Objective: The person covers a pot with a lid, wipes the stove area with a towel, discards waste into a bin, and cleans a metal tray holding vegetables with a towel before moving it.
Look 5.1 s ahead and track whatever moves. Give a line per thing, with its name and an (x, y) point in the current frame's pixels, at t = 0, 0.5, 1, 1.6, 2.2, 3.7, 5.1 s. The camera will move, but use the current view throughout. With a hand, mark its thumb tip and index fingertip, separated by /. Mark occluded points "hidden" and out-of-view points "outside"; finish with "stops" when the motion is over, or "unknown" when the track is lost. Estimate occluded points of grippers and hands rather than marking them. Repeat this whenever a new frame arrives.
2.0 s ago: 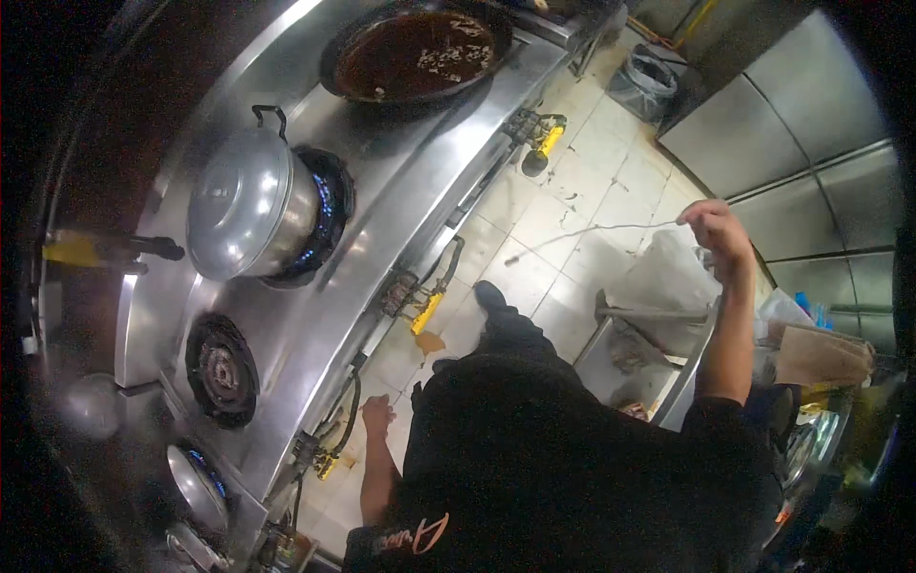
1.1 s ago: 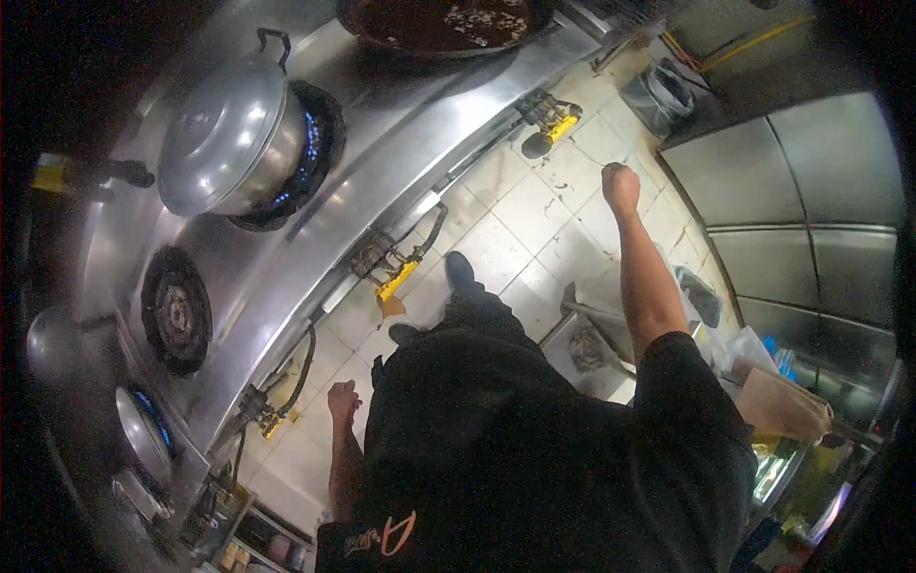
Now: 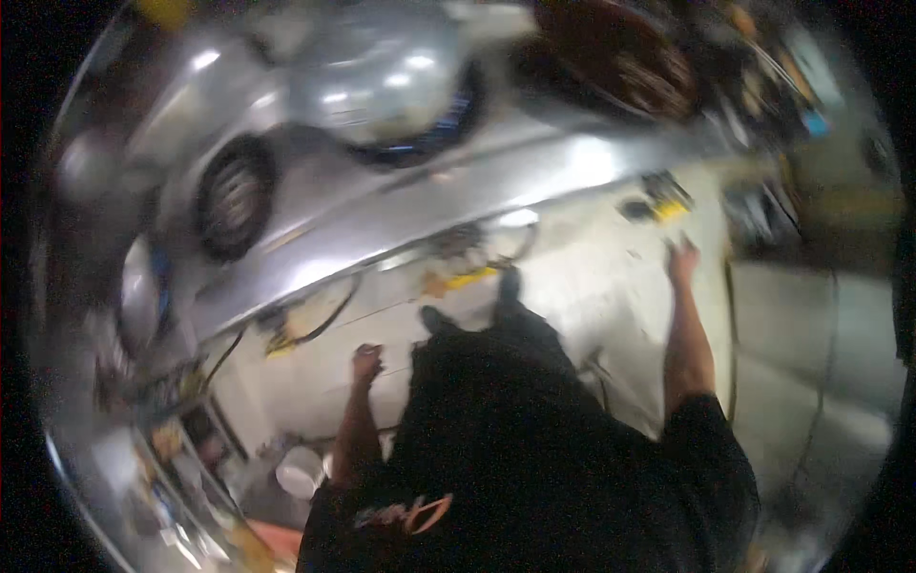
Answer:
left hand: (386, 351)/(381, 347) (414, 374)/(416, 377) (368, 437)/(371, 439) (376, 495)/(385, 490) (438, 540)/(443, 534) (654, 571)/(661, 570) (472, 535)/(473, 535)
right hand: (670, 247)/(672, 237) (520, 298)/(518, 293) (401, 326)/(397, 321) (327, 368)/(327, 366) (333, 431)/(335, 427) (394, 445)/(397, 442) (386, 427)/(385, 425)

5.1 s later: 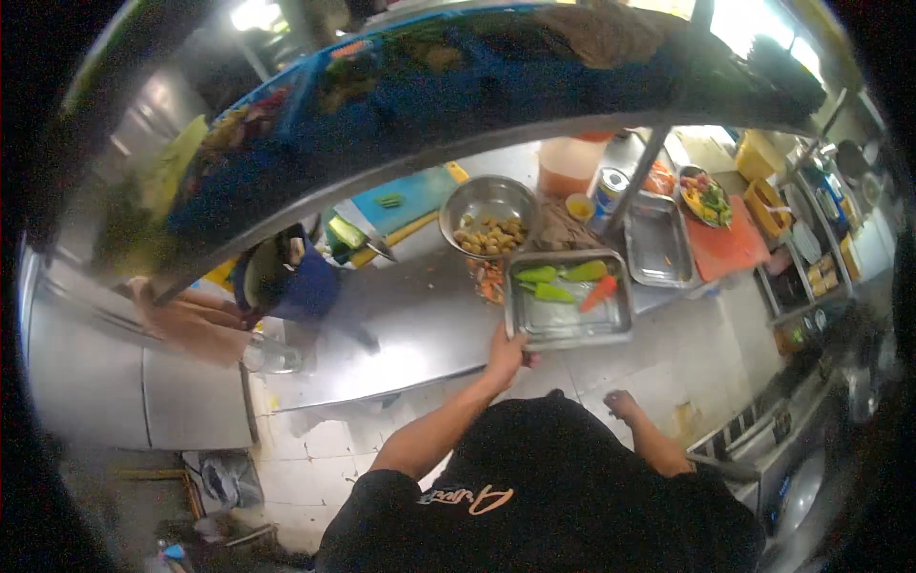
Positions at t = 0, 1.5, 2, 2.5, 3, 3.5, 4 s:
metal tray with peppers and carrot: (567, 298) (482, 199) stops
beige wiping towel: (563, 229) (537, 258) (542, 250) (511, 262) (453, 251) (414, 252) (456, 268)
pile of vegetable scraps: (487, 279) (501, 281) (502, 280) (488, 288) (486, 308) (461, 309) (476, 309)
left hand: (523, 335)/(521, 325) (456, 259)/(467, 261) (471, 219)/(487, 222) (441, 267)/(413, 252) (462, 310)/(443, 291) (457, 324)/(435, 305) (446, 326)/(434, 313)
right hand: (603, 401)/(604, 398) (538, 258)/(540, 248) (540, 261)/(537, 245) (518, 280)/(508, 263) (469, 253)/(462, 241) (420, 265)/(412, 252) (475, 267)/(463, 247)

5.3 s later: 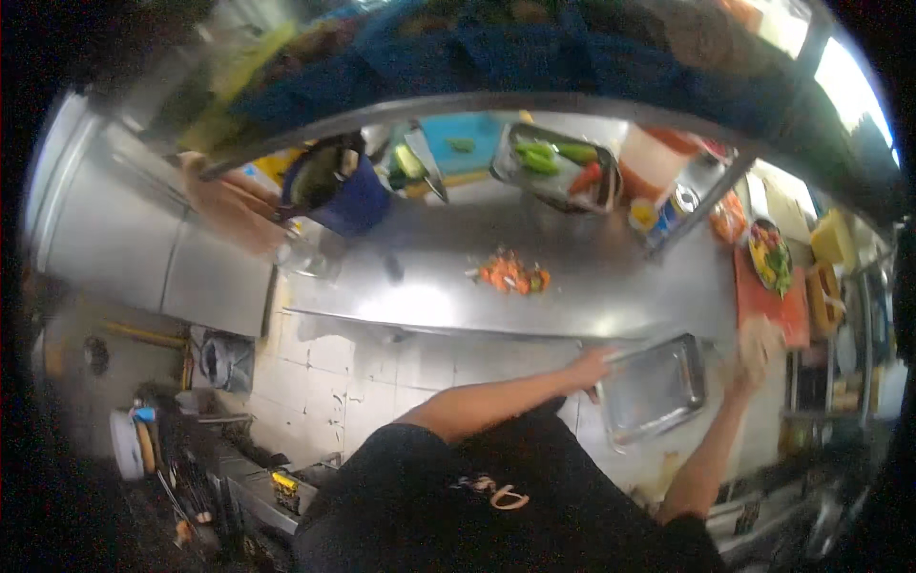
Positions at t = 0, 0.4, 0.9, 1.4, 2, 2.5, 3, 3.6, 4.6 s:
beige wiping towel: (760, 344) (615, 277) (494, 285) (493, 232) (550, 286) (371, 338) (405, 249) (368, 271) (370, 279)
plain rectangular metal tray: (648, 390) (501, 376) (446, 350) (440, 354) (435, 361) (379, 367) (303, 368) (248, 261) (284, 259)
pile of vegetable scraps: (511, 274) (511, 274) (463, 302) (447, 350) (438, 358) (387, 369) (315, 382) (259, 266) (317, 272)
left hand: (611, 372)/(620, 354) (466, 370)/(471, 351) (415, 348)/(414, 333) (413, 362)/(417, 345) (407, 372)/(410, 355) (365, 369)/(373, 354) (289, 390)/(297, 377) (252, 273)/(252, 264) (286, 256)/(294, 248)
right hand: (745, 344)/(751, 326) (610, 282)/(626, 266) (494, 299)/(488, 278) (484, 235)/(482, 216) (562, 295)/(554, 276) (387, 342)/(372, 330) (409, 257)/(404, 236) (371, 280)/(369, 258) (372, 298)/(375, 278)

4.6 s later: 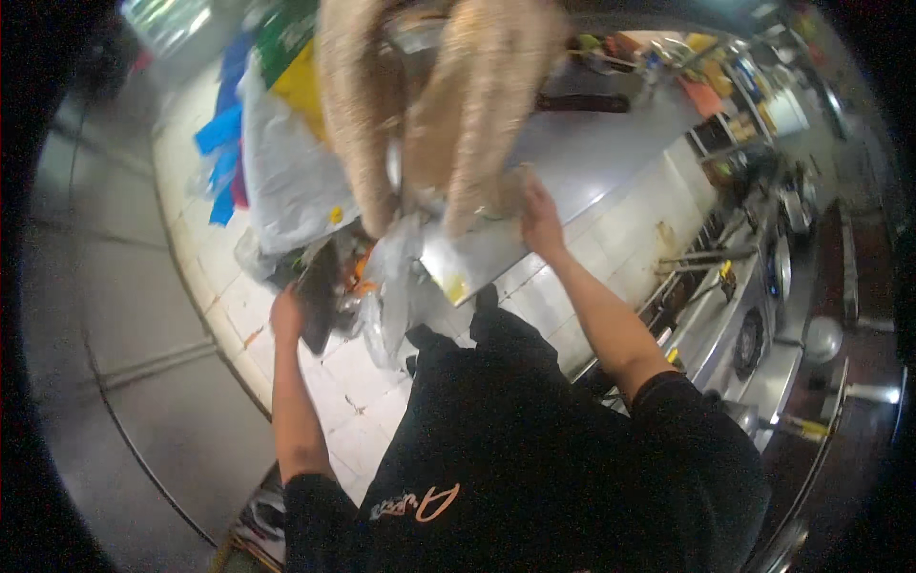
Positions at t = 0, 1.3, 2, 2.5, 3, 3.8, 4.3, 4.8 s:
plain rectangular metal tray: (318, 295) (573, 157) hidden hidden hidden hidden hidden hidden
left hand: (296, 300)/(296, 283) (542, 185)/(527, 170) (677, 116)/(675, 102) (711, 150)/(710, 144) (728, 137)/(727, 136) (739, 130)/(737, 130) (785, 156)/(786, 156) (796, 168)/(799, 171)
right hand: (526, 211)/(524, 186) (609, 260)/(602, 255) (656, 272)/(653, 274) (705, 232)/(700, 235) (732, 205)/(728, 209) (736, 218)/(732, 222) (773, 179)/(767, 180) (789, 177)/(786, 180)

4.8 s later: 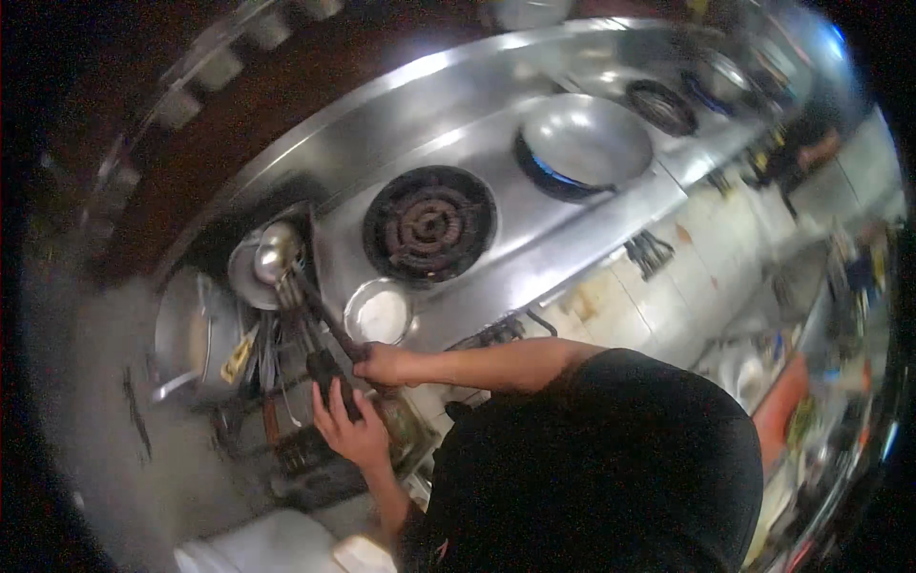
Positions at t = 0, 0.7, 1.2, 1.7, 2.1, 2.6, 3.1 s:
long steel ladle: (318, 304) (506, 222) (684, 250) (687, 204) (603, 45) (122, 90) (111, 114)
left hand: (359, 391)/(339, 378) (343, 396)/(309, 384) (374, 359)/(347, 350) (321, 391)/(294, 389) (342, 391)/(295, 372) (286, 394)/(266, 357) (66, 282)/(71, 288)
right hand: (360, 362)/(365, 358) (540, 352)/(538, 340) (656, 310)/(658, 315) (662, 305)/(662, 300) (662, 202)/(662, 192) (181, 18)/(195, 5) unknown

